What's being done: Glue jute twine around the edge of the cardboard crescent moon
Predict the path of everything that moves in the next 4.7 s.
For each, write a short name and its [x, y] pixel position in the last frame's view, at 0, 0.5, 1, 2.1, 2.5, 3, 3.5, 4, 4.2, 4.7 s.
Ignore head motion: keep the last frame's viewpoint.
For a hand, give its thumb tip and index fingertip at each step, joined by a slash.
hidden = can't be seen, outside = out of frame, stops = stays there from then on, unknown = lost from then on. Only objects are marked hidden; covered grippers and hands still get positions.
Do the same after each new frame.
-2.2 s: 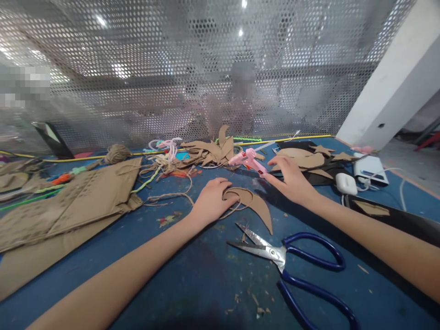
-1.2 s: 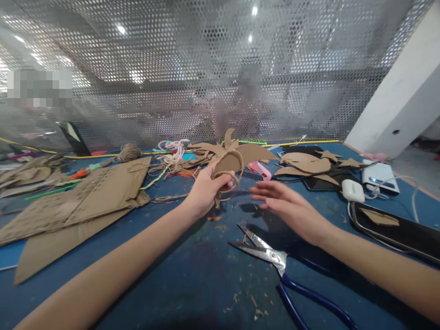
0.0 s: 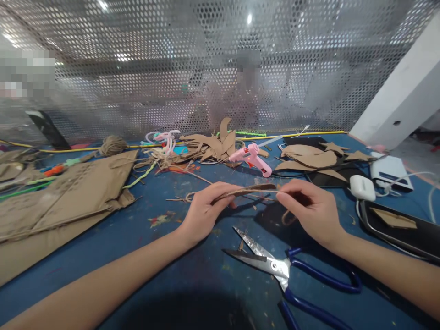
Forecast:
cardboard crescent moon: [249, 190] [253, 195] [252, 199] [252, 205] [252, 206] [253, 204] [254, 202] [254, 200] [256, 199] [263, 215]
length of jute twine: [261, 192] [252, 190] [251, 190] [242, 189] [242, 189] [243, 190] [244, 189] [245, 191] [246, 190] [253, 195]
left hand: [234, 194]/[243, 191] [238, 199]/[247, 197] [237, 203]/[249, 201] [245, 210]/[244, 210] [248, 214]/[245, 212] [248, 211]/[246, 211] [245, 209]/[244, 208] [245, 204]/[244, 205] [246, 202]/[245, 204] [262, 216]/[260, 217]
right hand: [277, 194]/[280, 200] [278, 192]/[279, 198] [276, 192]/[274, 192] [274, 200]/[271, 203] [274, 203]/[270, 204] [275, 203]/[271, 203] [275, 205]/[276, 205] [277, 204]/[276, 205] [276, 207]/[280, 198] [268, 225]/[266, 219]

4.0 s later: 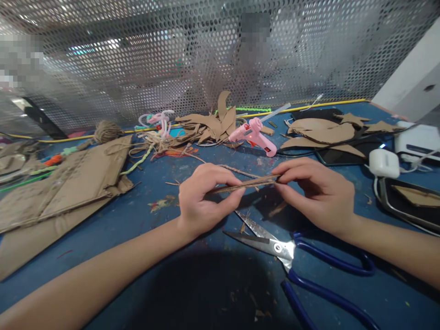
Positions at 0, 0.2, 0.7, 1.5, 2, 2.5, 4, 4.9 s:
cardboard crescent moon: [253, 182] [255, 181] [263, 199] [264, 196] [266, 196] [264, 198] [259, 197] [257, 155]
length of jute twine: [242, 172] [244, 171] [252, 177] [254, 178] [254, 181] [250, 180] [248, 181] [260, 183]
left hand: [243, 187]/[241, 189] [243, 185]/[242, 187] [262, 199]/[260, 201] [258, 195]/[256, 198] [259, 196]/[256, 199] [259, 199]/[255, 199] [249, 197]/[248, 197] [217, 153]/[214, 157]
right hand: [279, 186]/[278, 187] [278, 189]/[283, 179] [268, 209]/[266, 203] [273, 199]/[271, 201] [273, 197]/[273, 203] [272, 200]/[273, 204] [274, 200]/[276, 206] [272, 171]/[275, 177]

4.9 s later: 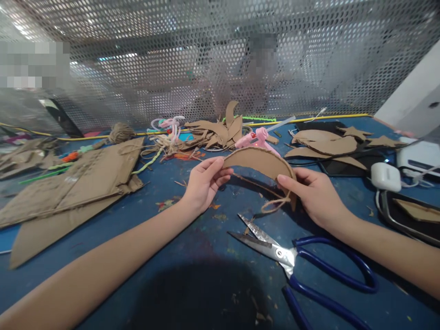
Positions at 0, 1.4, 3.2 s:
cardboard crescent moon: [263, 161] [260, 173] [260, 194]
length of jute twine: [265, 188] [221, 190] [210, 175]
pink hot glue gun: [258, 139] [258, 139] [326, 197]
left hand: [226, 158]/[222, 161] [267, 248]/[250, 234] [256, 174]/[255, 178]
right hand: [277, 178]/[279, 184] [268, 184]/[274, 198] [314, 210]/[328, 212]

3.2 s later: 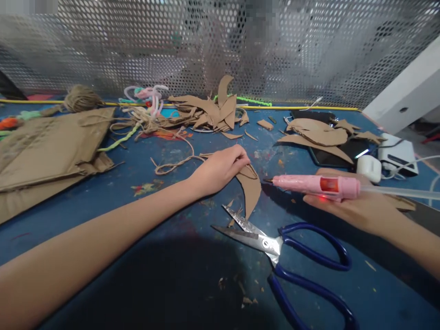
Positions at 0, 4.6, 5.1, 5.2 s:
cardboard crescent moon: [250, 182] [248, 184] [258, 177] [256, 176]
length of jute twine: [196, 158] [189, 156] stops
pink hot glue gun: [318, 186] [268, 138] stops
blue-handled scissors: [273, 247] [273, 247] [288, 169] [290, 157]
left hand: [248, 159]/[246, 164] [248, 172]/[244, 177] [243, 164]/[238, 172] [242, 162]/[237, 172]
right hand: [304, 198]/[316, 200] [288, 148]/[282, 134] unknown

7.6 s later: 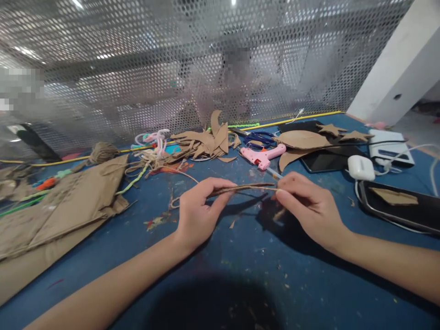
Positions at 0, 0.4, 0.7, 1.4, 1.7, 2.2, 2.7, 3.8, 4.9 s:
cardboard crescent moon: [245, 188] [249, 183] [247, 184] [255, 203] [256, 204] [261, 213] [265, 223] stops
length of jute twine: [254, 189] [264, 181] [263, 181] [265, 203] [267, 202] [268, 205] [243, 192] [246, 195] [272, 216]
left hand: [228, 189]/[235, 187] [231, 185]/[232, 185] [234, 184]/[232, 185] [245, 201]/[244, 206] [243, 202]/[245, 209] [245, 206]/[248, 216] [257, 219]/[260, 222] [261, 222]/[261, 223] [249, 217]/[254, 226]
right hand: [277, 193]/[276, 207] [281, 188]/[280, 195] [276, 197]/[276, 199] [290, 213]/[291, 219] [292, 211]/[294, 219] [288, 231]/[302, 216] [274, 225]/[276, 225] [283, 226]/[275, 225] [290, 218]/[292, 223]

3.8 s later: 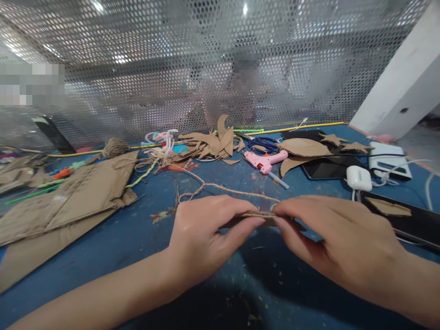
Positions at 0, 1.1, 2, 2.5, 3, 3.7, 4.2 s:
cardboard crescent moon: [264, 217] [263, 216] [260, 226] [244, 233] [248, 239] [255, 236] [258, 232]
length of jute twine: [247, 193] [269, 213] [267, 250] [259, 268] [258, 275] [258, 271] [271, 273]
left hand: [260, 217]/[260, 218] [249, 212]/[253, 220] [253, 221]/[254, 226] [261, 237]/[256, 238] [267, 251]/[259, 245] [259, 239]/[254, 244] [261, 239]/[259, 236]
right hand: [279, 223]/[272, 221] [285, 216]/[286, 219] [280, 225]/[284, 239] [272, 236]/[275, 249] [274, 241]/[277, 255] [270, 243]/[272, 253] [278, 241]/[278, 250]

